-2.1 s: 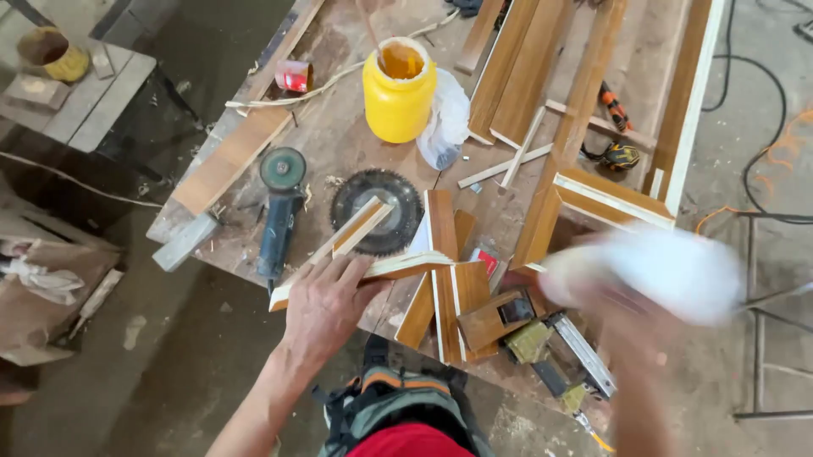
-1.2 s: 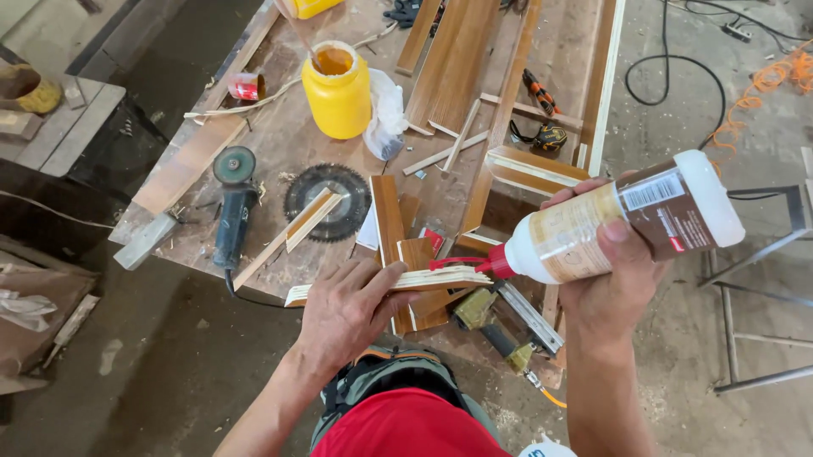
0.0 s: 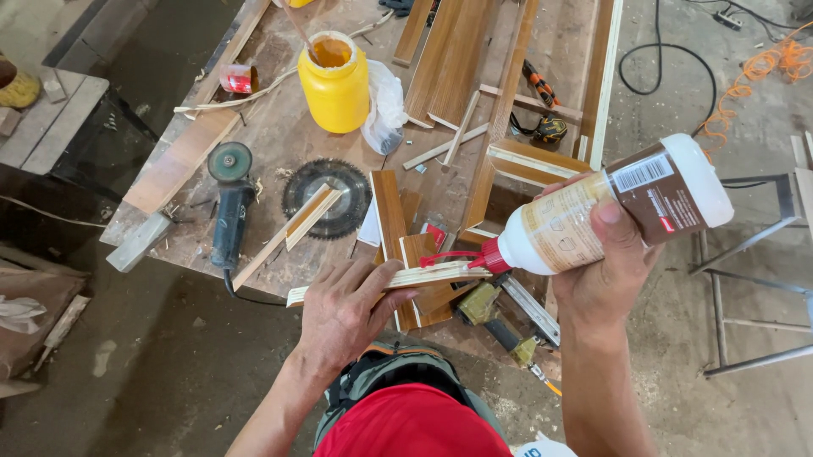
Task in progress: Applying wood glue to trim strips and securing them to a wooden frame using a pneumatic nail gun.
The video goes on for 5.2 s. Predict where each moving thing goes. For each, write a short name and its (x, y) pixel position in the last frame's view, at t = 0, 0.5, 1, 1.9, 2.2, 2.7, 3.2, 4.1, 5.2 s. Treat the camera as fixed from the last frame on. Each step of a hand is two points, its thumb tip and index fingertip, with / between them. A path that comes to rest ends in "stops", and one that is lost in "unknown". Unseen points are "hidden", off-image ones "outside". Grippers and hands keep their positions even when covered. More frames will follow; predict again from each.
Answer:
wood glue bottle with red nozzle: (607, 211) (623, 210) (636, 216) (701, 186) (684, 181) (638, 157) (632, 165) (612, 160) (633, 175)
mitered wooden trim strip: (389, 282) (392, 278) (396, 281) (402, 252) (418, 240) (460, 231) (464, 229) (461, 228) (442, 222)
left hand: (412, 297)/(395, 265) (413, 292)/(398, 262) (416, 293)/(401, 266) (412, 256)/(412, 242) (402, 232)/(426, 220) (472, 251)/(462, 221) (475, 242)/(462, 209) (471, 239)/(456, 202) (449, 230)/(429, 199)
right hand: (605, 209)/(600, 181) (617, 210)/(613, 183) (627, 218)/(641, 182) (736, 198)/(719, 156) (700, 164)/(726, 154) (620, 136)/(663, 121) (614, 154)/(631, 129) (588, 150)/(628, 124) (620, 162)/(660, 152)

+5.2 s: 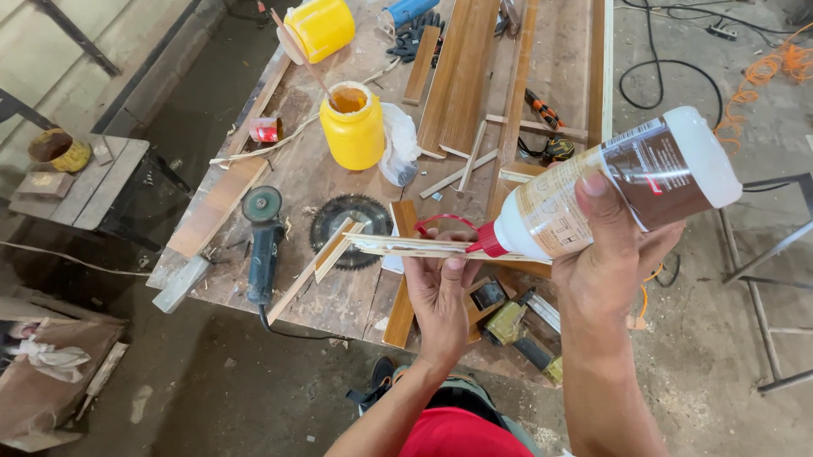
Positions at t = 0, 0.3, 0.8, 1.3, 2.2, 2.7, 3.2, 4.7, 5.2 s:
wood glue bottle with red nozzle: (610, 190) (626, 191) (656, 195) (684, 205) (692, 213) (681, 212) (681, 209) (621, 146) (555, 141)
mitered wooden trim strip: (451, 250) (438, 249) (421, 250) (414, 254) (430, 256) (436, 256) (431, 254) (353, 341) (349, 353)
left hand: (457, 257)/(437, 230) (448, 257)/(431, 232) (432, 258)/(416, 231) (416, 263)/(405, 237) (396, 259)/(404, 242) (399, 258)/(412, 243) (394, 257)/(407, 244) (317, 337)/(319, 328) (324, 347)/(325, 339)
right hand: (595, 180)/(630, 168) (605, 181)/(641, 168) (631, 185)/(667, 173) (659, 193)/(696, 185) (683, 203)/(697, 190) (673, 200)/(689, 189) (675, 197)/(689, 195) (627, 142)/(618, 144) (553, 142)/(540, 141)

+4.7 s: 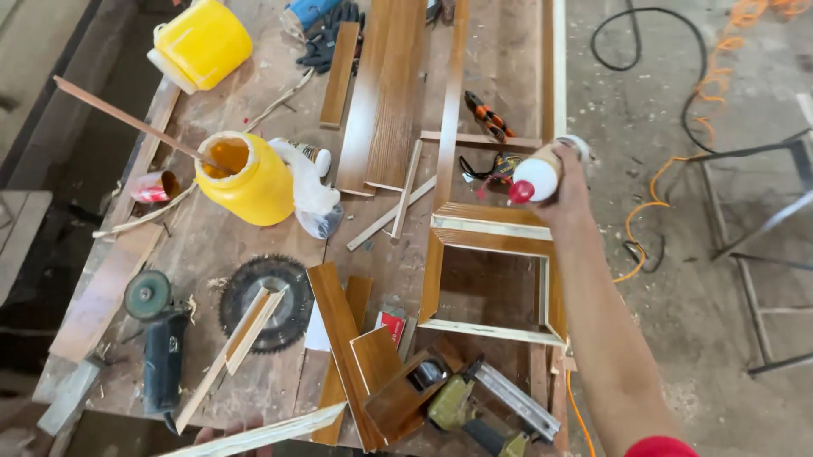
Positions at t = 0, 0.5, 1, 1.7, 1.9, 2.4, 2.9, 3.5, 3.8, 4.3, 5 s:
wood glue bottle with red nozzle: (546, 169) (490, 134) (510, 149) stops
mitered wooden trim strip: (254, 438) (256, 447) (387, 293) (493, 348) (497, 353) (506, 357) (522, 346) (521, 330) (505, 326) (493, 325) (382, 312)
left hand: (199, 455)/(212, 429) outside/(227, 433) (356, 270)/(381, 259) (500, 311)/(525, 345) (504, 313)/(532, 340) (512, 320)/(530, 349) (492, 354)/(523, 374) (491, 369)/(489, 361) (494, 334)/(492, 327) (479, 321)/(482, 323) (378, 318)/(379, 313)
right hand: (564, 147)/(556, 147) (496, 127)/(480, 128) (535, 180)/(506, 186) (541, 354)/(547, 330) (544, 348)/(536, 346) (542, 342)/(529, 344) (551, 334)/(542, 344) (549, 336)/(538, 344) (533, 337)/(522, 340) (520, 338)/(503, 333) (542, 400)/(532, 390)

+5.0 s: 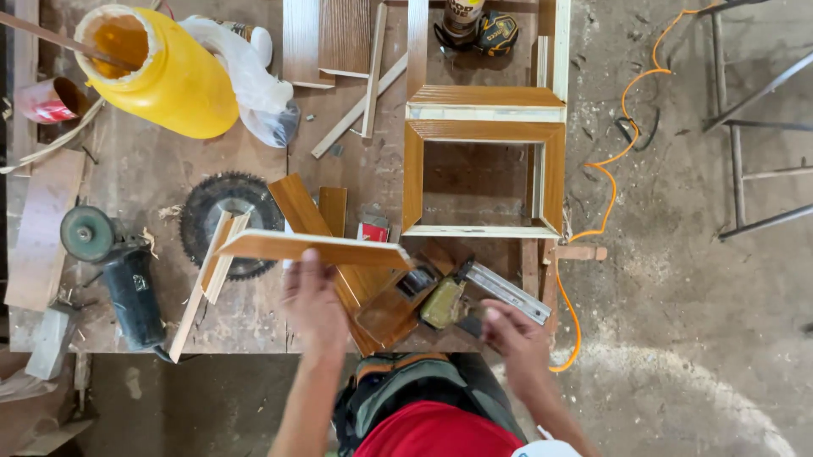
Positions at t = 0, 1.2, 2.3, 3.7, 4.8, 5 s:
wood glue bottle with red nozzle: (462, 15) (444, 6) (391, 178) (389, 187) (396, 186) (398, 185)
mitered wooden trim strip: (315, 250) (211, 438) (208, 456) outside stops
left hand: (311, 258)/(312, 251) (200, 454)/(200, 443) outside stops
right hand: (491, 313)/(482, 303) outside (389, 190)/(399, 161) (386, 189)/(402, 158) (395, 180)/(415, 151) (399, 179)/(420, 149)

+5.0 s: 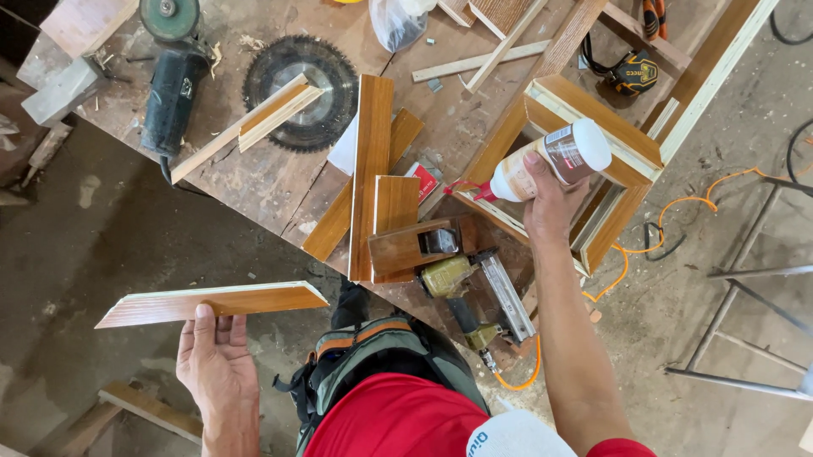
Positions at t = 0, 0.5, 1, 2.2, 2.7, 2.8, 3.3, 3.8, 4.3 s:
wood glue bottle with red nozzle: (547, 161) (562, 169) (573, 175) (604, 186) (623, 195) (626, 198) (640, 205) (651, 212) (657, 219)
mitered wooden trim strip: (211, 302) (214, 304) (218, 307) (236, 303) (247, 297) (249, 296) (253, 292) stops
left hand: (199, 310)/(203, 303) (202, 313)/(205, 307) (206, 316)/(210, 310) (223, 310)/(227, 301) (233, 306)/(237, 296) (235, 304)/(239, 294) (239, 300)/(244, 289) (239, 296)/(244, 288) (243, 294)/(246, 286)
right hand: (531, 157)/(563, 143) (545, 164)/(578, 149) (559, 170)/(584, 157) (587, 183)/(618, 165) (602, 192)/(631, 179) (606, 192)/(634, 180) (622, 200)/(651, 187) (632, 205)/(660, 193) (633, 213)/(665, 196)

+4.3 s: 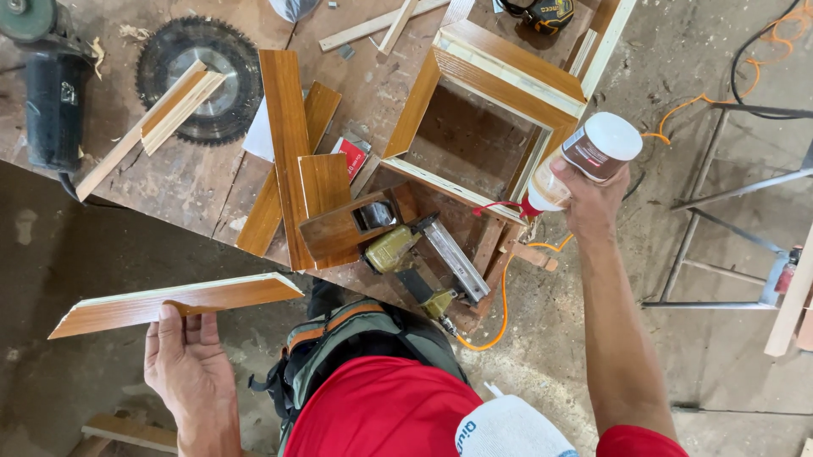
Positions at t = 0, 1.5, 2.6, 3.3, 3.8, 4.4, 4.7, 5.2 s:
wood glue bottle with red nozzle: (583, 164) (558, 127) outside stops
mitered wooden trim strip: (177, 302) (155, 319) (172, 333) (166, 301) (335, 195) (451, 168) (454, 167) (458, 170)
left hand: (161, 312)/(166, 303) (140, 333)/(146, 324) (154, 360)/(162, 346) (152, 314)/(157, 309) (330, 192)/(335, 191) (448, 164)/(448, 167) stops
right hand: (556, 161)/(586, 140) (528, 138)/(551, 102) outside (364, 17)/(330, 31) (367, 208)/(375, 132) (466, 194)/(476, 123) (471, 195)/(471, 125) (476, 195)/(474, 129)

